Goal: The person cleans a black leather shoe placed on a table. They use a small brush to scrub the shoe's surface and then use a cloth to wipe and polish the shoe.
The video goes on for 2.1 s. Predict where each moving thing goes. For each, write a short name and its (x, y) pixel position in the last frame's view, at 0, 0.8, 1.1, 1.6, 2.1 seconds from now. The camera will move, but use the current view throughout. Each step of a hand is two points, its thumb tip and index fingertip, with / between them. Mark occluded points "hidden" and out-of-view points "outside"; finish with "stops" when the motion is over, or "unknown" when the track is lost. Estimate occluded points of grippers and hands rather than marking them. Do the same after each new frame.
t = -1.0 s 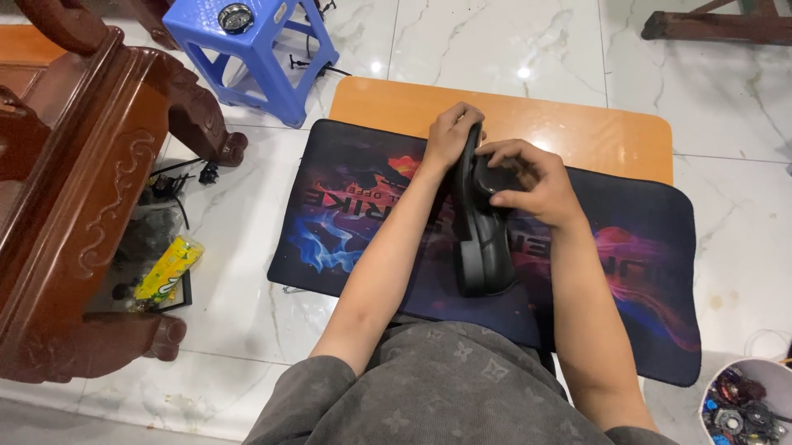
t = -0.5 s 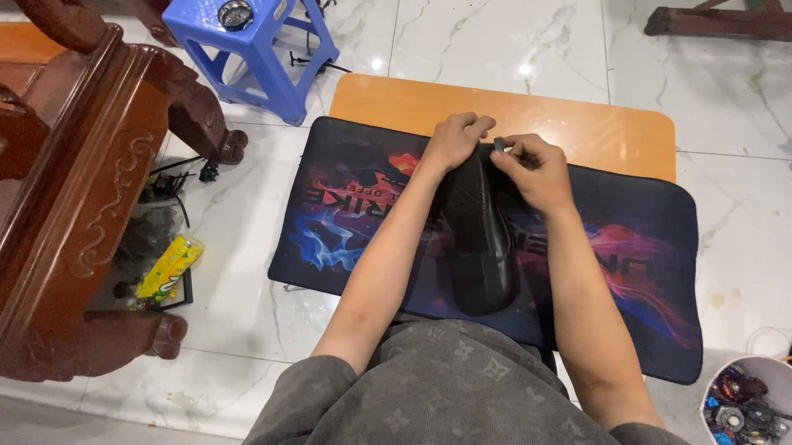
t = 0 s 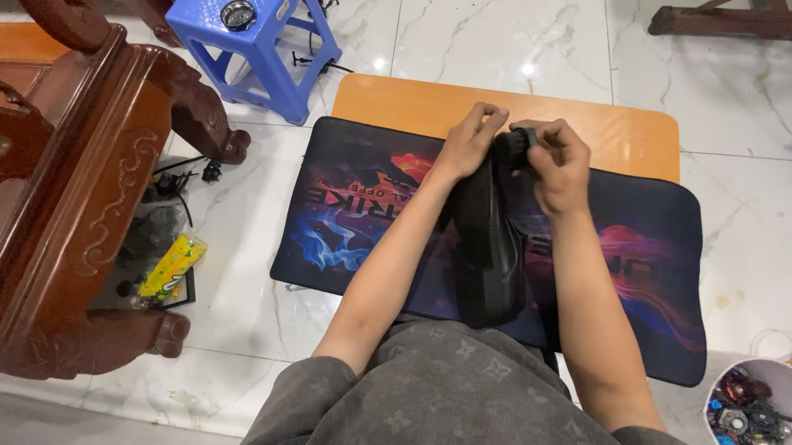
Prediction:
black leather shoe: (486, 235) (493, 240) (493, 240) (502, 237) (470, 212)
small black shoe brush: (520, 146) (523, 147) (522, 147) (551, 143) (510, 157)
left hand: (504, 112)/(498, 115) (507, 110)/(522, 103) (507, 106)/(520, 102) (542, 199)/(514, 133) (485, 136)/(492, 112)
right hand: (529, 140)/(534, 145) (527, 149)/(538, 128) (525, 139)/(531, 129) (560, 134)/(558, 118) (497, 171)/(515, 136)

